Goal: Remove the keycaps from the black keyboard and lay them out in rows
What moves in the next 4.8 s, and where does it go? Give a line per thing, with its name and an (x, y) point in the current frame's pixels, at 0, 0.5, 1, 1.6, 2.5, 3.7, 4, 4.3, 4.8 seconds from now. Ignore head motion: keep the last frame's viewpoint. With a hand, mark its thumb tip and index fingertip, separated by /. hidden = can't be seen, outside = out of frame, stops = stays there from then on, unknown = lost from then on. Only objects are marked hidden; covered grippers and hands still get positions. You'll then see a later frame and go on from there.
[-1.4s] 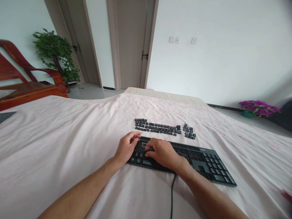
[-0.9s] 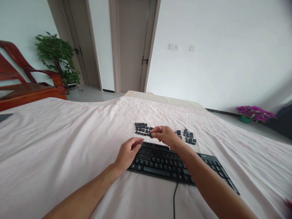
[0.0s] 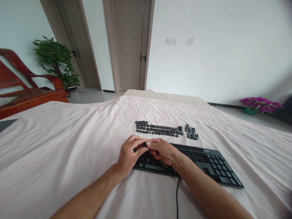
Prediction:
wire keycap puller: (158, 153) (158, 155) (160, 155) (160, 155) (159, 157) (159, 157) (158, 146) stops
left hand: (146, 147)/(148, 141) (145, 146)/(146, 140) (145, 149)/(147, 141) (145, 149)/(149, 143) (146, 149)/(149, 144) (144, 140)/(146, 139) stops
right hand: (146, 144)/(149, 147) (146, 146)/(150, 149) (147, 147)/(149, 151) (147, 147)/(150, 152) (146, 150)/(149, 151) (145, 145)/(145, 147) stops

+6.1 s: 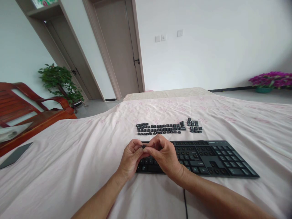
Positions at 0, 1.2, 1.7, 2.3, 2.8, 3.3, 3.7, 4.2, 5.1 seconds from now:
wire keycap puller: (158, 146) (154, 145) (155, 141) (155, 143) hidden hidden hidden hidden (164, 132)
black keycap: (144, 147) (144, 145) (145, 144) (145, 145) (158, 133) (162, 132) (159, 129) (158, 128) (156, 138)
left hand: (145, 147)/(141, 145) (142, 146)/(143, 143) (145, 147)/(144, 136) (145, 147)/(142, 134) (144, 149)/(146, 140) (144, 151)/(148, 147) (143, 151)/(148, 148) (143, 150)/(147, 148) (142, 149)/(145, 146)
right hand: (145, 147)/(150, 148) (146, 146)/(148, 148) (149, 144)/(148, 145) (149, 145)/(147, 146) (160, 133)/(159, 133) (164, 132)/(163, 131) (161, 129)/(160, 128) (161, 129)/(160, 128) (158, 137)/(158, 137)

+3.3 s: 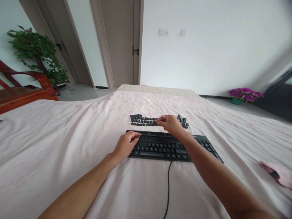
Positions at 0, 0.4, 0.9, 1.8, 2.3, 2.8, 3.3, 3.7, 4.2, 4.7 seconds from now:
wire keycap puller: hidden hidden hidden (158, 124) (177, 141) (182, 151) (185, 154) stops
black keycap: (156, 123) (153, 120) (152, 120) (150, 128) (164, 134) (173, 140) (173, 144) (171, 143) (171, 144) (171, 146)
left hand: (138, 138)/(143, 135) (138, 138)/(142, 136) (137, 138)/(141, 136) (136, 136)/(139, 134) (141, 134)/(144, 131) (174, 144)/(172, 136) (175, 146)/(174, 143) (170, 145)/(173, 142) (169, 146)/(172, 143) (170, 148)/(173, 144)
right hand: (158, 123)/(157, 123) (156, 120)/(155, 120) (155, 121)/(154, 120) (153, 127)/(151, 128) (166, 134)/(165, 134) (176, 141)/(174, 143) (176, 146)/(173, 146) (175, 147)/(171, 146) (175, 146)/(174, 149) (175, 147)/(174, 150)

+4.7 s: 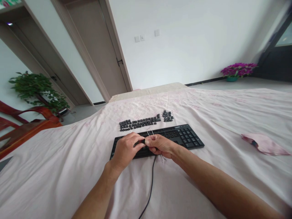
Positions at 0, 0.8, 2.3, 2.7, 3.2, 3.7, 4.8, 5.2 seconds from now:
wire keycap puller: (156, 147) (152, 148) (151, 150) (151, 150) (152, 149) (152, 149) (150, 145) hidden
black keycap: (144, 141) (142, 141) (142, 143) (141, 144) (140, 141) (142, 139) (138, 137) (135, 119)
left hand: (144, 143)/(145, 139) (142, 141)/(143, 139) (144, 144)/(147, 140) (144, 145)/(146, 141) (141, 142)/(142, 138) (143, 140)/(143, 136) (138, 139)/(138, 135) (130, 141)/(133, 136)
right hand: (144, 141)/(148, 145) (143, 141)/(144, 144) (142, 146)/(141, 146) (141, 147)/(141, 147) (142, 143)/(143, 147) (143, 141)/(144, 146) (138, 136)/(143, 140) (137, 119)/(137, 120)

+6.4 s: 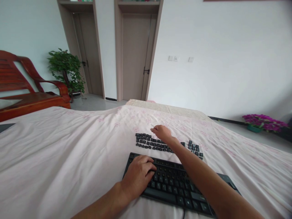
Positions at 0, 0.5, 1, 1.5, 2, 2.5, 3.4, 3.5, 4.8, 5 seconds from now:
wire keycap puller: hidden (177, 164) (164, 174) (161, 176) (167, 177) (174, 180) (158, 171) (158, 172) hidden hidden
black keycap: hidden hidden hidden hidden hidden hidden (150, 166) (150, 167) (155, 137) (154, 137)
left hand: (153, 172)/(158, 172) (153, 172)/(159, 171) (149, 174)/(156, 172) (153, 176)/(154, 181) (159, 180)/(159, 181) (157, 178)/(158, 175) (149, 168)/(148, 151) (148, 168)/(148, 151) (149, 171)/(154, 160) (149, 171)/(155, 162)
right hand: (152, 129)/(154, 133) (178, 146)/(169, 157) (163, 164)/(157, 172) (157, 175)/(153, 180) (163, 170)/(161, 184) (169, 175)/(162, 182) (157, 166)/(153, 168) (157, 167)/(153, 168) (157, 136)/(157, 136) (155, 136)/(156, 136)

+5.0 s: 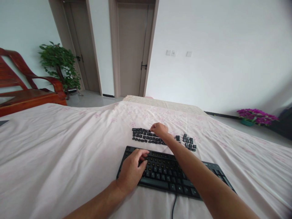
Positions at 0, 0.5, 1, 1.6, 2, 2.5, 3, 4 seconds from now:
wire keycap puller: hidden hidden (166, 148) (162, 169) (158, 165) (165, 166) (172, 166) (159, 161)
left hand: (144, 162)/(149, 153) (144, 161)/(149, 155) (145, 162)/(150, 155) (154, 175)/(156, 168) (153, 173)/(152, 169) (159, 168)/(157, 172) (160, 170)/(159, 170) (153, 171)/(156, 152)
right hand: (151, 130)/(152, 130) (152, 128)/(152, 129) (162, 136)/(159, 144) (159, 164)/(157, 170) (150, 170)/(149, 173) (161, 159)/(159, 174) (168, 157)/(164, 172) (159, 169)/(158, 169)

